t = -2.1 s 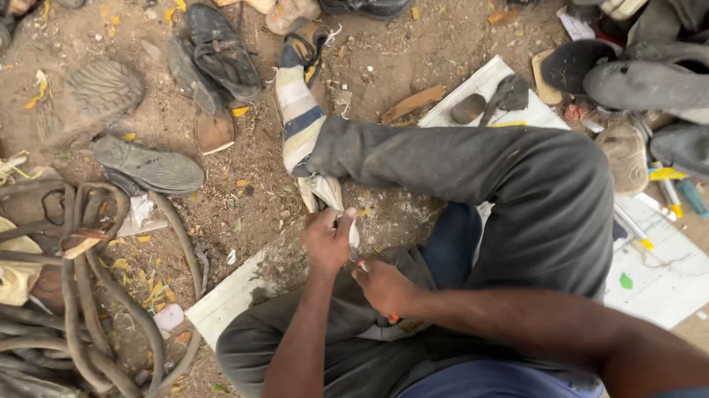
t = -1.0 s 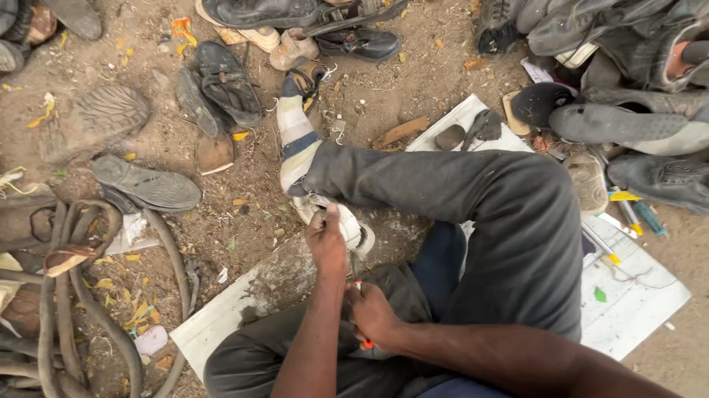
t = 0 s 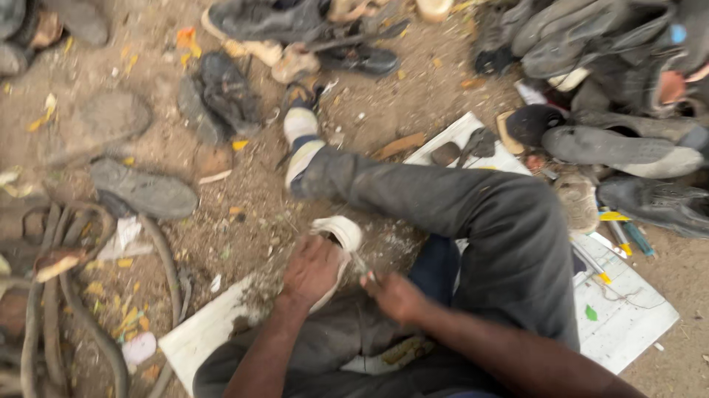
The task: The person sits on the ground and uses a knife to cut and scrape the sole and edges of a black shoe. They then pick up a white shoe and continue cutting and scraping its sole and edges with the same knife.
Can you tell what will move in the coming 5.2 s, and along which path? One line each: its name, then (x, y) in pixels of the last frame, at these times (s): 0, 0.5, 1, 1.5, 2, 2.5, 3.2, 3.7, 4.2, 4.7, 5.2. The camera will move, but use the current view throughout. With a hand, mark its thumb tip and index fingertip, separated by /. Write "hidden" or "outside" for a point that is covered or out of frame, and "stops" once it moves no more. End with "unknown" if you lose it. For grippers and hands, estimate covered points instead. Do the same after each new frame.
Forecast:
white sneaker: (335, 252) (314, 242) (313, 263) (310, 248) (309, 258) (309, 241) (305, 267) stops
knife with orange handle: (370, 276) (342, 239) (342, 242) (336, 236) (355, 267) (351, 267) (346, 268) (353, 273) (377, 276) (358, 289) (355, 289)
left hand: (340, 253)/(333, 249) (315, 230)/(302, 231) (322, 236)/(312, 241) (315, 225)/(311, 233) (312, 223)/(307, 230) (313, 219)/(307, 224) (307, 244)/(303, 250) (306, 247)/(302, 250) (302, 246)/(298, 249) stops
right hand: (357, 274)/(367, 285) (341, 245)/(348, 248) (342, 249)/(345, 248) (344, 253)/(348, 252) (347, 266)/(358, 270) (345, 256)/(347, 254) (338, 269)/(350, 267) (348, 283)/(371, 293) (369, 282)/(386, 293) (344, 289)/(364, 299) (345, 293)/(361, 306)

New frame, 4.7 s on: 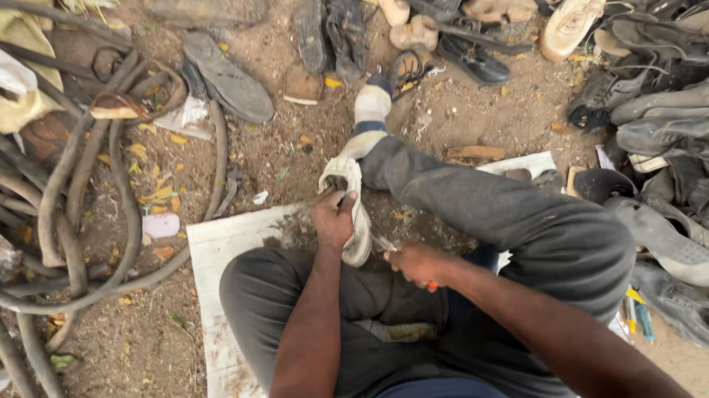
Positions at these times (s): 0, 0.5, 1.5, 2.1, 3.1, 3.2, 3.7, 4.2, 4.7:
white sneaker: (349, 211) (349, 209) (346, 209) (345, 202) (348, 205) (348, 204) (343, 196) (338, 197) (350, 195)
knife with orange handle: (394, 252) (392, 251) (385, 261) (382, 262) (378, 259) (379, 255) (377, 247) (371, 243) (377, 255)
left hand: (356, 191)/(346, 197) (354, 191)/(346, 194) (346, 189)/(340, 197) (344, 186)/(335, 204) (342, 187)/(341, 196) (340, 186)/(340, 194) (325, 181)/(331, 195) (314, 181)/(320, 177) (388, 206)/(330, 186)
right hand: (383, 247)/(395, 263) (381, 251)/(392, 269) (370, 255)/(383, 271) (370, 260)/(378, 272) (367, 255)/(373, 268) (369, 254)/(376, 268) (371, 254)/(376, 264) (364, 239)/(366, 252) (392, 273)/(396, 266)

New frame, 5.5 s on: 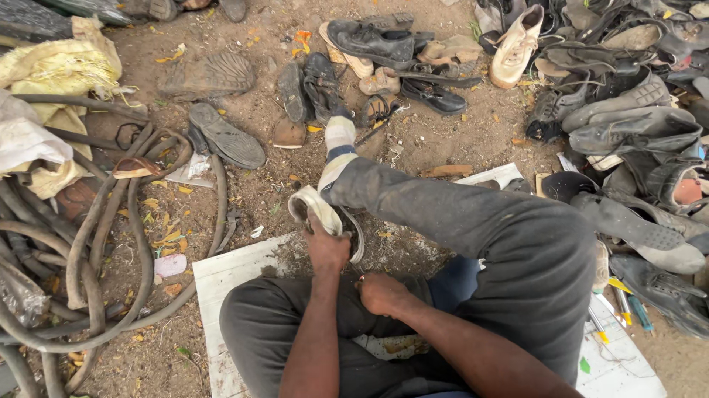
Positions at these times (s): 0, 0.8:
white sneaker: (325, 219) (307, 211)
knife with orange handle: (361, 279) (319, 202)
left hand: (347, 232)/(302, 210) (308, 219)/(298, 222)
right hand: (357, 286)/(366, 295) (323, 208)/(318, 194)

